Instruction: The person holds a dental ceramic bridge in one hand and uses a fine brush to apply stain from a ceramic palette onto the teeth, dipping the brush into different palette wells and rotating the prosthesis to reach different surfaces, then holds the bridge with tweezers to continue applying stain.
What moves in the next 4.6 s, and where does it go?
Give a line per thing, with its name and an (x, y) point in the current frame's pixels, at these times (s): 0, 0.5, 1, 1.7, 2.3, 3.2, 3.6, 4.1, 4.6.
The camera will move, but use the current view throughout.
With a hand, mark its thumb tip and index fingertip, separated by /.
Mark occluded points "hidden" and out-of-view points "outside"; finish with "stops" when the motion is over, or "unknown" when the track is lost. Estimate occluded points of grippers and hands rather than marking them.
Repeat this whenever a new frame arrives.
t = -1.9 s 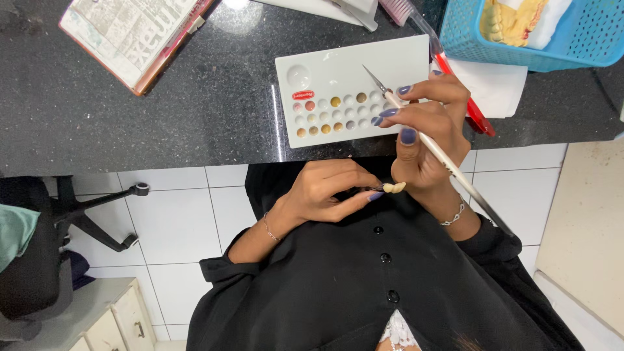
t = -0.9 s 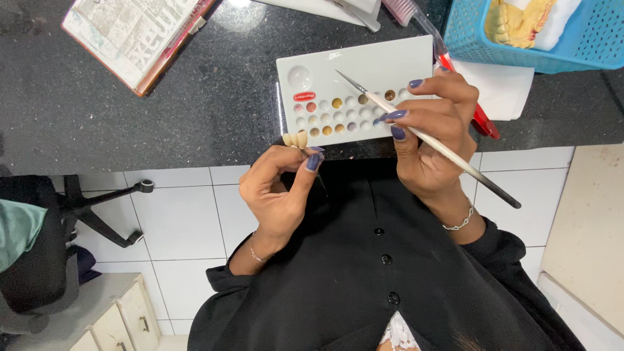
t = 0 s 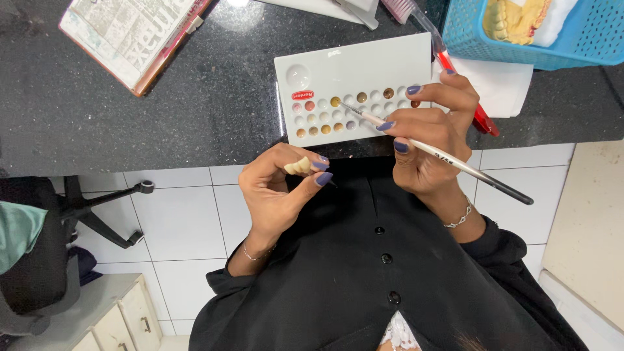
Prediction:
ceramic dental bridge on tweezers: (298, 167) (355, 185) (361, 209) (373, 121) (358, 128) (363, 128) (362, 130) (364, 130) (333, 157)
fine brush with white and black handle: (437, 153) (439, 156) (443, 154) (511, 189) (486, 221) (486, 221) (481, 222) (487, 231) (473, 182)
left hand: (324, 171)/(308, 175) (359, 201)/(362, 185) (356, 216)/(362, 205) (376, 150)/(372, 137) (370, 145)/(362, 148) (373, 144)/(363, 146) (374, 146)/(363, 148) (373, 147)/(364, 149) (357, 160)/(347, 159)
right hand: (391, 136)/(393, 127) (391, 139)/(393, 131) (397, 137)/(401, 125) (493, 192)/(502, 176) (464, 210)/(459, 199) (460, 209)/(458, 199) (447, 205)/(446, 194) (451, 212)/(447, 200) (431, 161)/(434, 149)

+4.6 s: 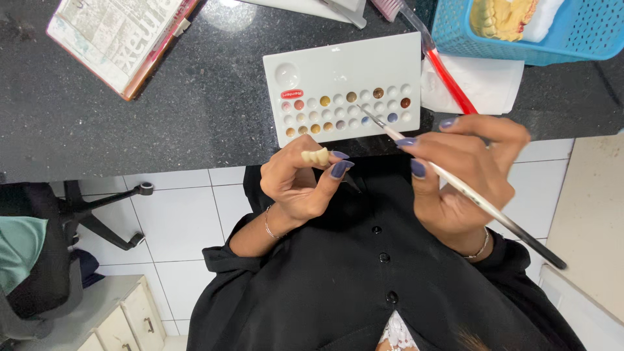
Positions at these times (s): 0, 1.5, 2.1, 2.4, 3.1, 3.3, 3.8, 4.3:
ceramic dental bridge on tweezers: (315, 156) (347, 124) (347, 126) (349, 127) (351, 128) (351, 128) (347, 126) (343, 124)
fine brush with white and black handle: (456, 182) (472, 224) (469, 220) (470, 224) (472, 227) (472, 226) (468, 224) (462, 218)
left hand: (340, 159)/(329, 158) (359, 142)/(347, 143) (358, 144)/(347, 145) (359, 143)/(348, 144) (361, 144)/(351, 144) (362, 145)/(350, 145) (358, 144)/(348, 144) (355, 143)/(346, 145)
right hand: (412, 160)/(417, 148) (429, 204)/(439, 192) (427, 197)/(439, 189) (435, 202)/(447, 195) (431, 209)/(445, 198) (435, 207)/(449, 196) (435, 210)/(448, 200) (427, 203)/(438, 194)

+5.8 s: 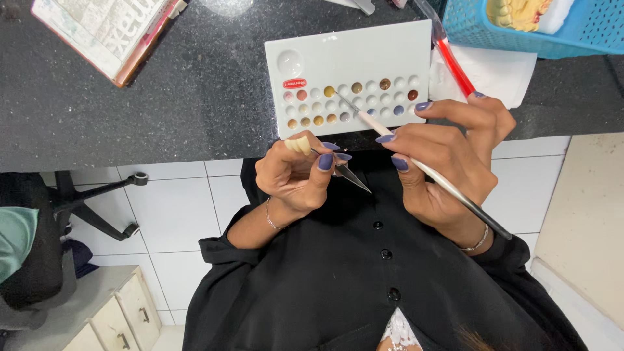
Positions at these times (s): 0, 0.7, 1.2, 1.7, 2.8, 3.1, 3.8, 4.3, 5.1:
ceramic dental bridge on tweezers: (298, 145) (331, 120) (336, 123) (336, 124) (337, 125) (336, 125) (340, 122) stops
fine brush with white and black handle: (421, 165) (484, 201) (468, 205) (465, 204) (465, 203) (467, 204) (481, 209) (475, 211) (468, 206)
left hand: (323, 151)/(316, 148) (349, 134)/(337, 139) (354, 137)/(340, 140) (353, 139)/(339, 142) (355, 138)/(339, 145) (355, 139)/(339, 144) (355, 137)/(341, 140) stops
right hand: (384, 154)/(392, 142) (467, 201)/(479, 190) (468, 215)/(481, 206) (448, 203)/(463, 199) (450, 200)/(462, 202) (451, 202)/(462, 203) (474, 212)/(482, 198) (467, 219)/(475, 204) (460, 213)/(468, 202)

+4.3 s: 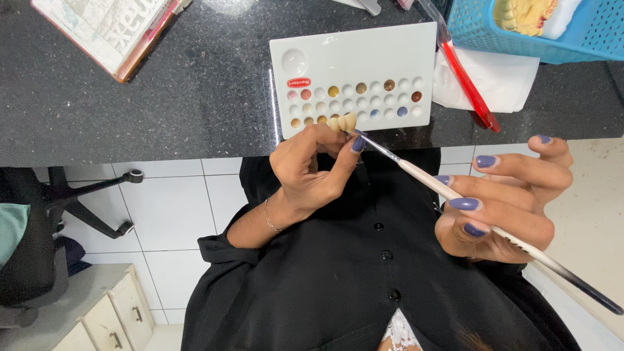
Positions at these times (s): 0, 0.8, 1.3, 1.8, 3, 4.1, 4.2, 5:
ceramic dental bridge on tweezers: (343, 123) (345, 123) (333, 111) (301, 122) (344, 116) stops
fine brush with white and black handle: (476, 213) (469, 208) (492, 204) (439, 160) (474, 202) (469, 202) (474, 206) (483, 204)
left hand: (359, 138)/(345, 141) (360, 140)/(345, 142) (349, 137)/(341, 140) (325, 137)/(317, 145) (356, 134)/(344, 143) stops
right hand: (468, 221)/(476, 207) (461, 215)/(469, 204) (492, 209)/(493, 194) (406, 151)/(414, 139) (467, 208)/(472, 192) (460, 202)/(467, 190) (458, 204)/(464, 192) (471, 202)/(477, 188)

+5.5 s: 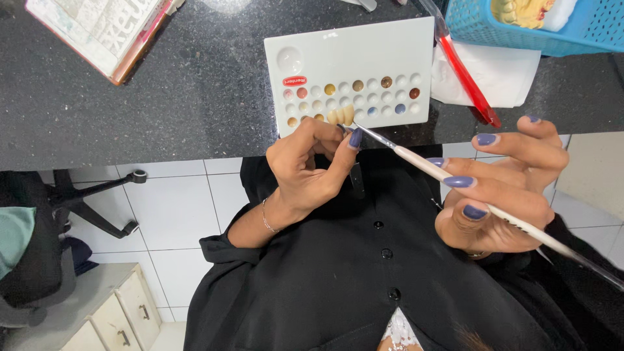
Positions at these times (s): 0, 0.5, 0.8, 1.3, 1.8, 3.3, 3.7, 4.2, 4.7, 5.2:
right hand: (470, 194)/(475, 176) (457, 196)/(466, 182) (469, 197)/(475, 183) (451, 201)/(461, 189) (460, 199)/(468, 193) (471, 208)/(476, 186) (463, 209)/(464, 190) (466, 205)/(469, 191) (464, 205)/(466, 192) (465, 207)/(460, 190)

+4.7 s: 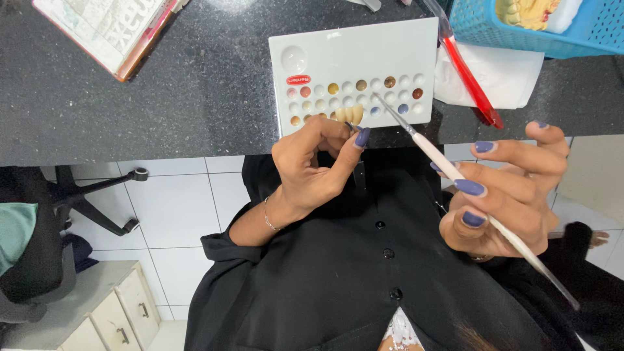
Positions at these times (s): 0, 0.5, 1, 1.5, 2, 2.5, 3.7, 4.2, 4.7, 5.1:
ceramic dental bridge on tweezers: (349, 114) (349, 113) (350, 114) (350, 115) (349, 116) (348, 115) (359, 127) (357, 125) (370, 111) (401, 109)
fine brush with white and black handle: (471, 193) (470, 201) (464, 205) (462, 207) (463, 210) (470, 204) (475, 227) (606, 184) (572, 143) (585, 183)
white paper tissue: (490, 76) (490, 76) (490, 76) (490, 76) (490, 76) (490, 76) (490, 76) (490, 76) (525, 81) (523, 110)
left hand: (360, 133)/(346, 140) (361, 133)/(348, 138) (362, 134)/(349, 137) (361, 134)/(348, 136) (361, 135)/(349, 138) (361, 134)/(349, 137) (366, 140)/(353, 146) (366, 150)/(353, 151) (375, 138)/(364, 140) (397, 144)/(384, 147)
right hand: (466, 206)/(468, 194) (467, 208)/(463, 191) (457, 207)/(454, 188) (459, 202)/(454, 189) (445, 203)/(447, 197) (466, 214)/(454, 186) (445, 212)/(458, 212) (578, 174)/(590, 167) (542, 109)/(561, 138) (508, 144)/(562, 187)

